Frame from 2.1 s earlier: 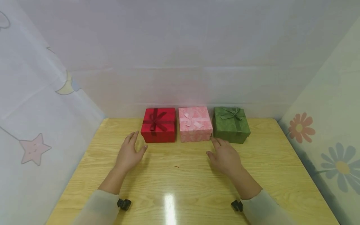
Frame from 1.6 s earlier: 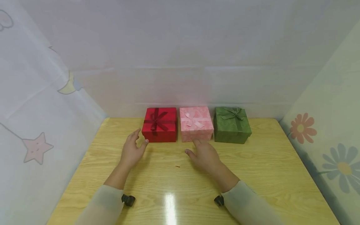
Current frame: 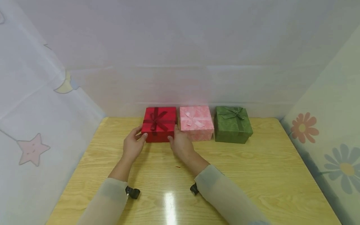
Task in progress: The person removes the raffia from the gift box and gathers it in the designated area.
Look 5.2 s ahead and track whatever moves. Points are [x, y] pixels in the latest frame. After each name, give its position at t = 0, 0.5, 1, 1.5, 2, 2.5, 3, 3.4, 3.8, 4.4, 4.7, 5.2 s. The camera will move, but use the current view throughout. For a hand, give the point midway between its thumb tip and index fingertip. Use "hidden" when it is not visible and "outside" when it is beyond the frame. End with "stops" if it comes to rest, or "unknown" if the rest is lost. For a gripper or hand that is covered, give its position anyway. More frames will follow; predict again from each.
red gift box lid with ribbon bow: [160, 119] [159, 122] [160, 127] [160, 133] [161, 141] [162, 149] [165, 154] [169, 155] [178, 155] [191, 153] [194, 151] [196, 150]
red gift box base: [160, 138] [159, 142] [159, 147] [160, 153] [162, 163] [164, 171] [167, 176] [171, 178] [179, 178] [192, 175] [195, 173] [196, 172]
left hand: [140, 129] [140, 133] [140, 137] [140, 145] [141, 155] [141, 164] [143, 171] [148, 172] [157, 172] [169, 168] [173, 167] [175, 166]
right hand: [168, 131] [168, 132] [169, 136] [170, 143] [172, 152] [174, 161] [177, 166] [183, 169] [192, 170] [204, 169] [208, 167] [209, 165]

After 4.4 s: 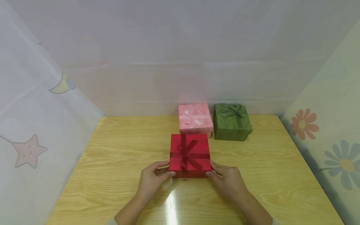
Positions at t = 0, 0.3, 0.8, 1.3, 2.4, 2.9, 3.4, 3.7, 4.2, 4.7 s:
red gift box lid with ribbon bow: [190, 152] [193, 150] [195, 149] [195, 148] [192, 140] [189, 138] [183, 138] [179, 140] [169, 148] [159, 152]
red gift box base: [191, 176] [194, 173] [196, 172] [197, 171] [198, 151] stops
left hand: [168, 168] [172, 167] [174, 165] [174, 163] [168, 156] [164, 153] [156, 151] [151, 150] [140, 152] [128, 157]
right hand: [203, 168] [207, 166] [209, 164] [210, 163] [208, 154] [207, 152] [203, 151] [199, 151] [191, 155] [178, 165]

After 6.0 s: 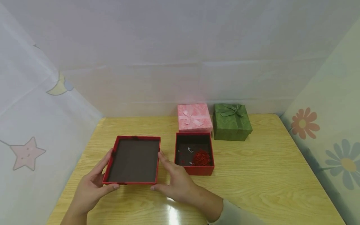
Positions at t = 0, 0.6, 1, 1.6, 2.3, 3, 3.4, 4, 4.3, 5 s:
red gift box lid with ribbon bow: [134, 161] [128, 165] [129, 166] [129, 167] [123, 163] [117, 157] stops
left hand: [109, 172] [105, 173] [107, 173] [109, 173] [103, 171] [98, 166] [97, 164] [98, 162] [101, 160] [131, 159]
right hand: [150, 170] [142, 171] [141, 172] [140, 172] [135, 168] [128, 163] [127, 162] [131, 163] [132, 164] [144, 165]

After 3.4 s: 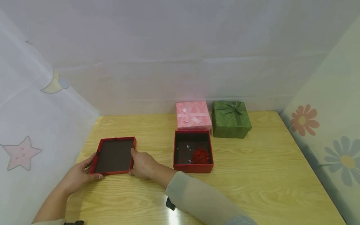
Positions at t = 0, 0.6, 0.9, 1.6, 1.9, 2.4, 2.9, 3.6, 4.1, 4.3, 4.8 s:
clump of red raffia: [201, 156] [201, 156] [201, 156] [201, 156] [201, 156] hidden hidden hidden hidden hidden [186, 157]
left hand: [95, 164] [95, 161] [99, 160] [129, 158] [140, 156] [158, 157] [168, 156] [173, 156] stops
right hand: [125, 160] [129, 162] [131, 163] [142, 165] [152, 163] [172, 153] [185, 149] [182, 151] [179, 153] [179, 157] [177, 159]

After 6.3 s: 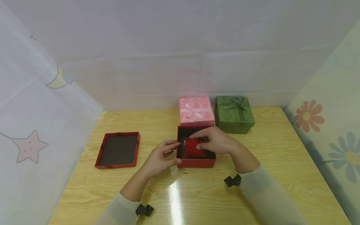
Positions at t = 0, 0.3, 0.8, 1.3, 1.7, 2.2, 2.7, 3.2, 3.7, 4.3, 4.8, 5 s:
clump of red raffia: [194, 147] [199, 144] [213, 138] [226, 138] [237, 139] [256, 141] [268, 147] [270, 148] [268, 145] stops
right hand: [189, 143] [195, 140] [210, 134] [223, 133] [235, 134] [253, 137] [266, 142] [269, 143] [268, 139] [256, 137] [230, 143] [220, 146]

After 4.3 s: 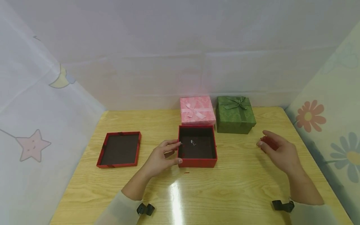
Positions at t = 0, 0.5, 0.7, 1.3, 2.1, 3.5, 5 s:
red gift box base: [197, 146] [197, 146] [197, 146] [197, 146] [193, 147] [166, 148] [158, 130]
right hand: [257, 137] [231, 142] [221, 146] [208, 150] [204, 151] [175, 149] [164, 130]

